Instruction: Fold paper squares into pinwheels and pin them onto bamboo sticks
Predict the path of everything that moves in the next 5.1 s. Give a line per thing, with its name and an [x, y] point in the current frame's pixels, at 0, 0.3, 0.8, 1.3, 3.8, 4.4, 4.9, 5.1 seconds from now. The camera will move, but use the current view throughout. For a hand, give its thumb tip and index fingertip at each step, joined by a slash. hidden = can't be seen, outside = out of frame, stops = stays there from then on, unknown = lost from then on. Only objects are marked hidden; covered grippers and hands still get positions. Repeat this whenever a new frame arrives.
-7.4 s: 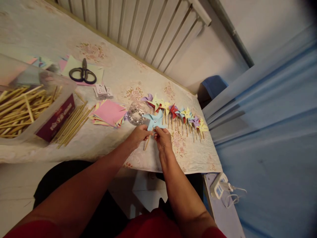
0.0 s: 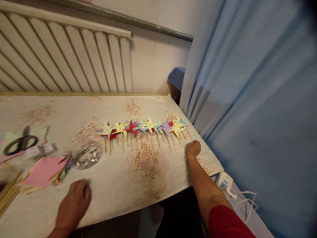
pink paper square: [45, 171] [45, 171] [45, 171] [45, 171] [30, 165] [54, 167] [107, 176] [104, 184]
left hand: [90, 186]/[90, 185] [87, 188]/[89, 189] [87, 190]/[91, 188] [86, 190]/[90, 190] outside [34, 177]/[32, 179] [98, 190]/[102, 190] [109, 208]/[112, 199]
right hand: [193, 143]/[193, 141] [191, 150]/[191, 147] [180, 159]/[180, 156] [146, 169]/[144, 168] [136, 172]/[136, 173] stops

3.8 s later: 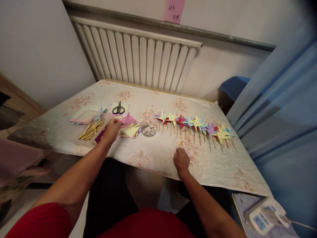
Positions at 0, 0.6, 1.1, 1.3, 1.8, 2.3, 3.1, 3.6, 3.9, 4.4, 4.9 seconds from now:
pink paper square: [128, 120] [139, 125] [160, 145] [157, 149] [158, 149] [157, 150] [157, 150] [158, 150] [158, 154] stops
left hand: [122, 122]/[121, 123] [136, 125]/[134, 126] [157, 149]/[157, 151] [161, 164]/[162, 160] [158, 158]/[158, 149] [158, 160]/[158, 150] [149, 154]/[150, 153] [152, 156]/[151, 157] [152, 159]/[152, 159] [164, 149]/[164, 142] [163, 153]/[161, 143]

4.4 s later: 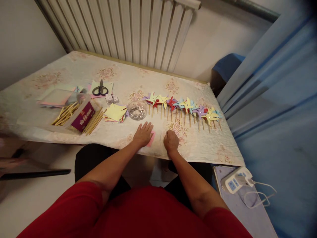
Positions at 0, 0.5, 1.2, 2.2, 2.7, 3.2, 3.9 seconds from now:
left hand: [153, 133]/[154, 126] [152, 136]/[151, 127] [150, 139]/[150, 130] [150, 140]/[150, 130] [143, 142]/[142, 131] [132, 135]/[133, 126] [145, 139]/[145, 130]
right hand: [168, 134]/[167, 134] [169, 134]/[167, 134] [147, 145]/[148, 134] [148, 145]/[149, 134] [153, 144]/[155, 133] [151, 143]/[154, 131] [145, 148]/[149, 135]

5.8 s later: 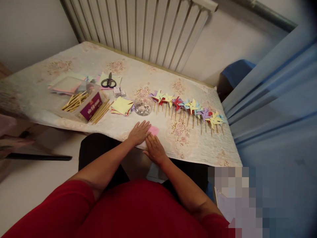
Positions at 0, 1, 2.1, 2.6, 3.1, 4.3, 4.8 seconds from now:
pink paper square: [151, 132] [151, 132] [151, 132] [151, 132] [148, 132] [147, 131] [147, 124]
left hand: [150, 132]/[152, 126] [146, 132]/[148, 125] [136, 137]/[138, 130] [136, 133]/[138, 130] [144, 122]/[143, 125] [146, 118]/[147, 122] [146, 113]/[151, 119]
right hand: [143, 151]/[145, 137] [151, 155]/[150, 143] [159, 145]/[158, 141] [161, 132]/[161, 131] [161, 129]/[160, 129] [156, 129]/[158, 131] [159, 125]/[160, 127]

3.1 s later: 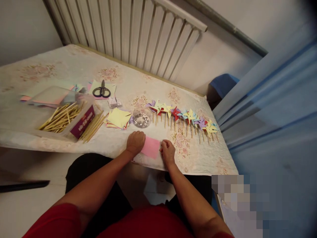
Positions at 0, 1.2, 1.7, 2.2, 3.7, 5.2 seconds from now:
pink paper square: [151, 147] [152, 146] [153, 140] [155, 136] [152, 133] [153, 133]
left hand: [144, 135]/[143, 138] [146, 130]/[147, 134] [148, 126]/[152, 132] [152, 136]/[157, 135] [151, 134]/[154, 131] [152, 138]/[155, 133]
right hand: [163, 142]/[161, 142] [159, 143]/[160, 144] [162, 139]/[163, 140] [163, 131]/[164, 133] [158, 139]/[155, 136] [155, 136]/[155, 139]

